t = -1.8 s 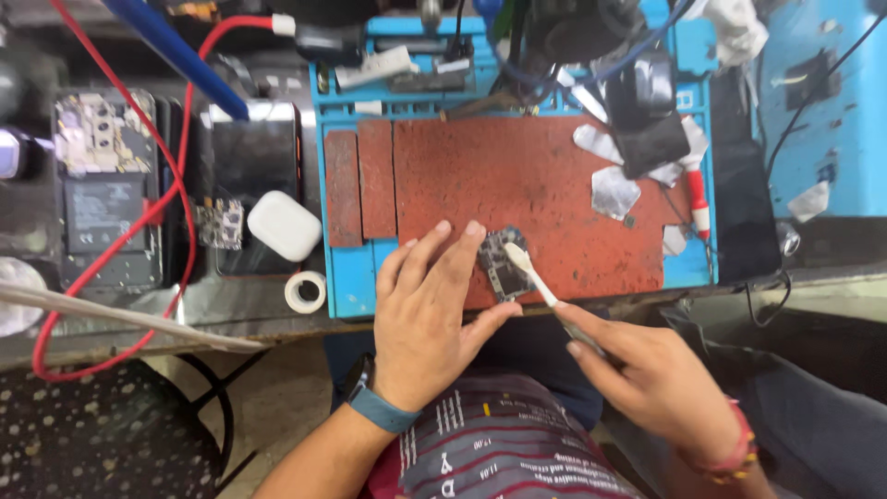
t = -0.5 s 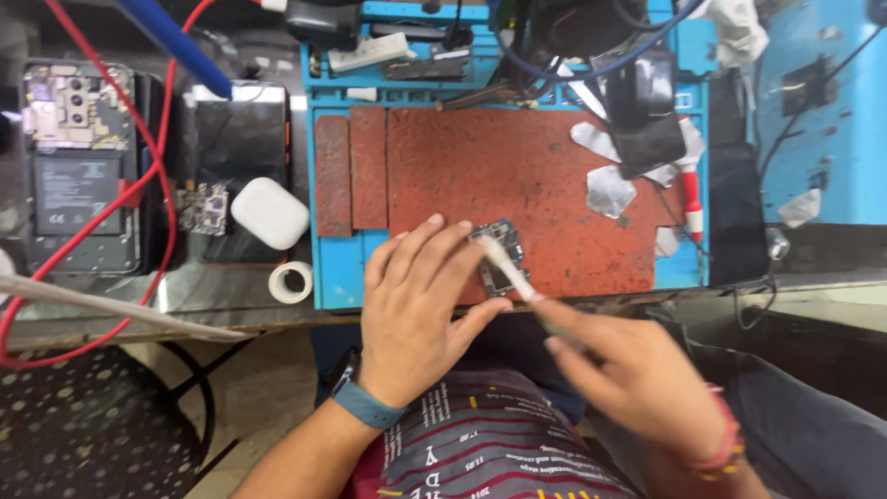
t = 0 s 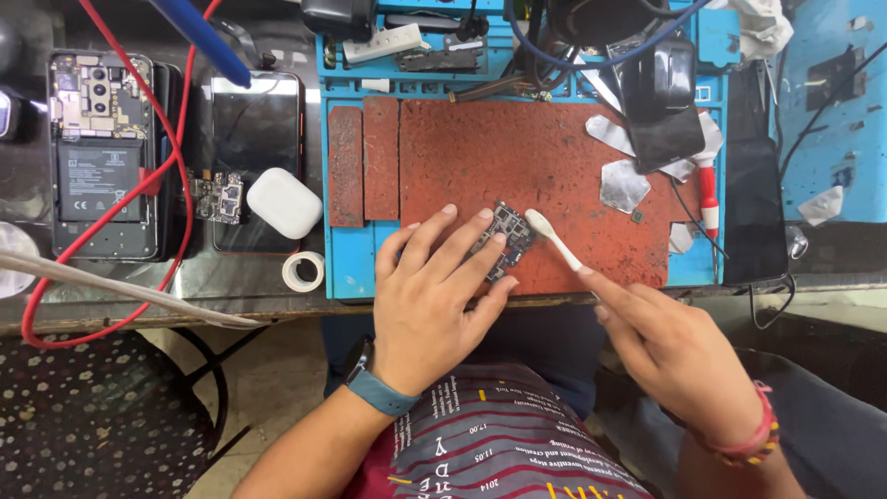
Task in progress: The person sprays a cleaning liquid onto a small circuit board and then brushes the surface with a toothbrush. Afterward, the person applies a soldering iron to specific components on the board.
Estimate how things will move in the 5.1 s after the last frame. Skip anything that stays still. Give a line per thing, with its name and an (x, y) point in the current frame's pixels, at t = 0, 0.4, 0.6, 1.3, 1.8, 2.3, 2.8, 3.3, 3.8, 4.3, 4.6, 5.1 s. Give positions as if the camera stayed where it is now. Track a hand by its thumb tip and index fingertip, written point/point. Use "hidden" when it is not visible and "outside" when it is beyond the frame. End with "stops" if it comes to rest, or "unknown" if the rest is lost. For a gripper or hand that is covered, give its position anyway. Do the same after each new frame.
white toothbrush with grey handle: (583, 273) (588, 282) (567, 269) (561, 280) (572, 295) (561, 290) (558, 302) (538, 310) (529, 318) (557, 326) (525, 295) (540, 315)
left hand: (505, 283)/(497, 238) (496, 278)/(496, 239) (495, 278)/(498, 240) (496, 277)/(499, 240) (497, 277)/(482, 202) (495, 276)/(482, 202) (495, 280)/(478, 201) (486, 284)/(477, 203) (473, 295)/(472, 200) (489, 300)/(461, 196) (494, 299)/(455, 191) (492, 298)/(456, 191)
right hand: (608, 320)/(586, 262) (611, 325)/(589, 271) (589, 313)/(570, 264) (583, 333)/(560, 276) (589, 343)/(560, 283) (585, 340)/(560, 287) (584, 355)/(555, 300) (562, 361)/(536, 312) (559, 367)/(528, 316) (585, 371)/(549, 317) (556, 347)/(525, 297) (570, 360)/(528, 304)

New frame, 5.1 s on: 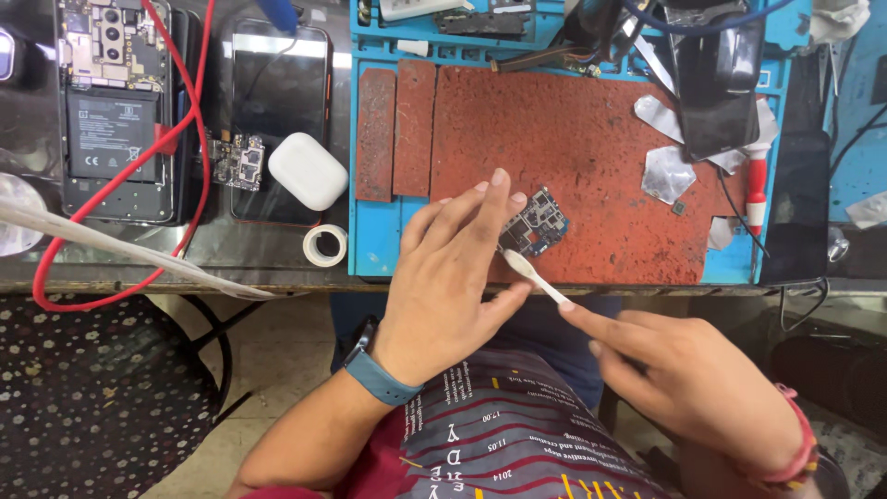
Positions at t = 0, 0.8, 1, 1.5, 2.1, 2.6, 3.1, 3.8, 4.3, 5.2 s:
small dark phone circuit board: (531, 227) (533, 228) (533, 232) (546, 237) (532, 226) (530, 227) (530, 226) (531, 231) (528, 229) (548, 238)
white toothbrush with grey handle: (570, 308) (589, 296) (567, 283) (716, 281) (589, 275) (590, 279) (585, 257) (594, 286) (561, 276) (585, 282)
left hand: (523, 288)/(500, 172) (532, 281)/(506, 181) (523, 275)/(509, 195) (522, 268)/(525, 199) (522, 263)/(529, 229) (521, 265)/(529, 231) (524, 266)/(531, 230) (523, 263)/(518, 190) (519, 263)/(510, 192) (529, 285)/(531, 221)
right hand: (598, 357)/(558, 296) (608, 337)/(583, 285) (587, 330)/(567, 277) (712, 319)/(723, 250) (602, 329)/(589, 275) (603, 330)/(593, 273) (597, 320)/(591, 261) (606, 338)/(594, 277) (580, 341)/(566, 280) (595, 342)/(587, 280)

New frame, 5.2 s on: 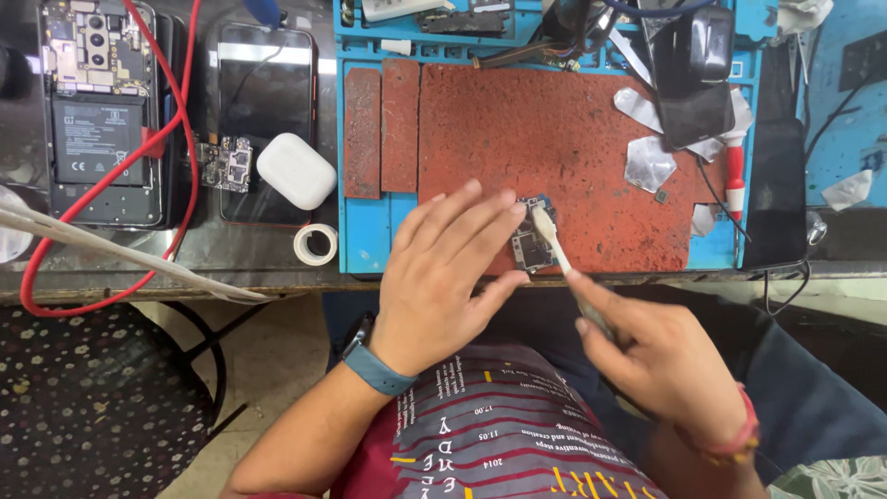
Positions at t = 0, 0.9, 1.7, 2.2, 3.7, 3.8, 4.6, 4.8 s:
white toothbrush with grey handle: (571, 276) (576, 294) (568, 282) (566, 317) (562, 274) (585, 297) (590, 306) (561, 282)
left hand: (517, 280)/(517, 217) (519, 275)/(511, 220) (519, 274)/(510, 217) (520, 278)/(502, 190) stops
right hand: (583, 334)/(573, 274) (585, 350)/(573, 287) (578, 343)/(571, 284) (577, 373)/(561, 312) (582, 342)/(570, 285) (597, 352)/(581, 292) (600, 359)/(580, 296) (581, 343)/(567, 285)

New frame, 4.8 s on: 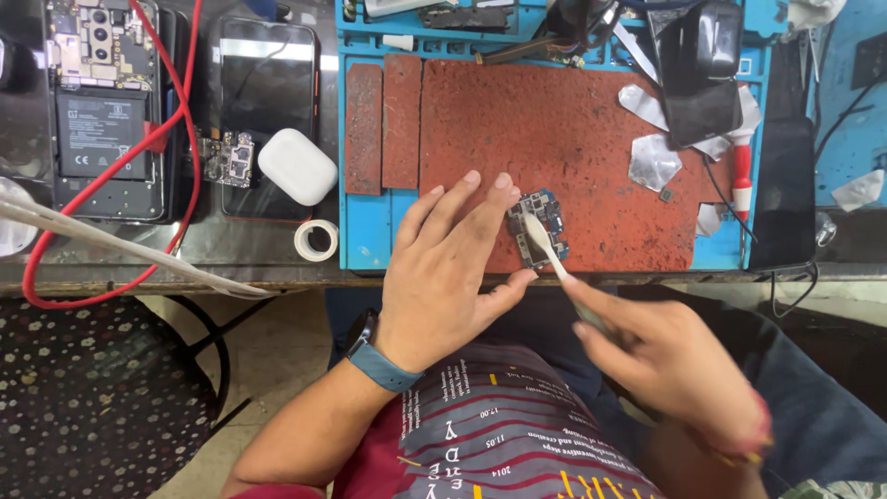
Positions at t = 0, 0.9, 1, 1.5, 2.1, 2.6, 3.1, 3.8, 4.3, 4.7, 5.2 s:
small dark phone circuit board: (536, 230) (535, 225) (534, 225) (536, 227) (535, 225) (526, 222) (524, 230) (528, 236) (528, 242) (519, 243) (512, 222)
white toothbrush with grey handle: (565, 279) (572, 290) (556, 259) (571, 266) (590, 265) (602, 275) (586, 273) (663, 192) (676, 158) stops
left hand: (526, 272)/(508, 184) (522, 272)/(504, 185) (521, 272)/(503, 184) (522, 272)/(503, 184) (523, 271)/(505, 188) (518, 268)/(498, 185) (529, 271)/(508, 217) (528, 273)/(511, 230) (537, 289)/(512, 215) (534, 284)/(491, 208) (487, 260)/(502, 200)
right hand: (584, 340)/(571, 281) (587, 339)/(566, 283) (576, 317)/(561, 262) (586, 326)/(574, 265) (606, 321)/(589, 265) (628, 329)/(612, 278) (596, 327)/(588, 274) (650, 240)/(680, 177) outside outside (882, 154)/outside

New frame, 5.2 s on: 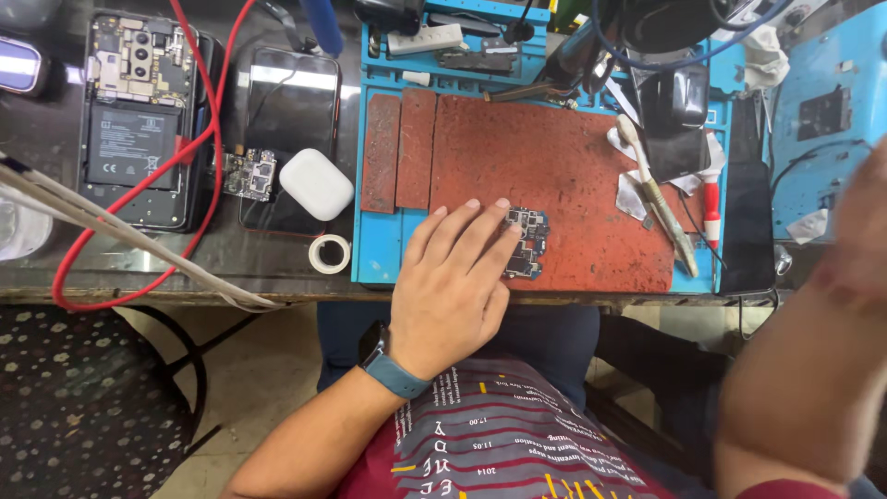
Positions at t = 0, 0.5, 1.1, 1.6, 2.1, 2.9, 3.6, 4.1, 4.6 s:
left hand: (496, 279)/(513, 224) (516, 280)/(514, 228) stops
right hand: (835, 195)/(858, 182) (633, 281)/(656, 279) (626, 278)/(650, 278) stops

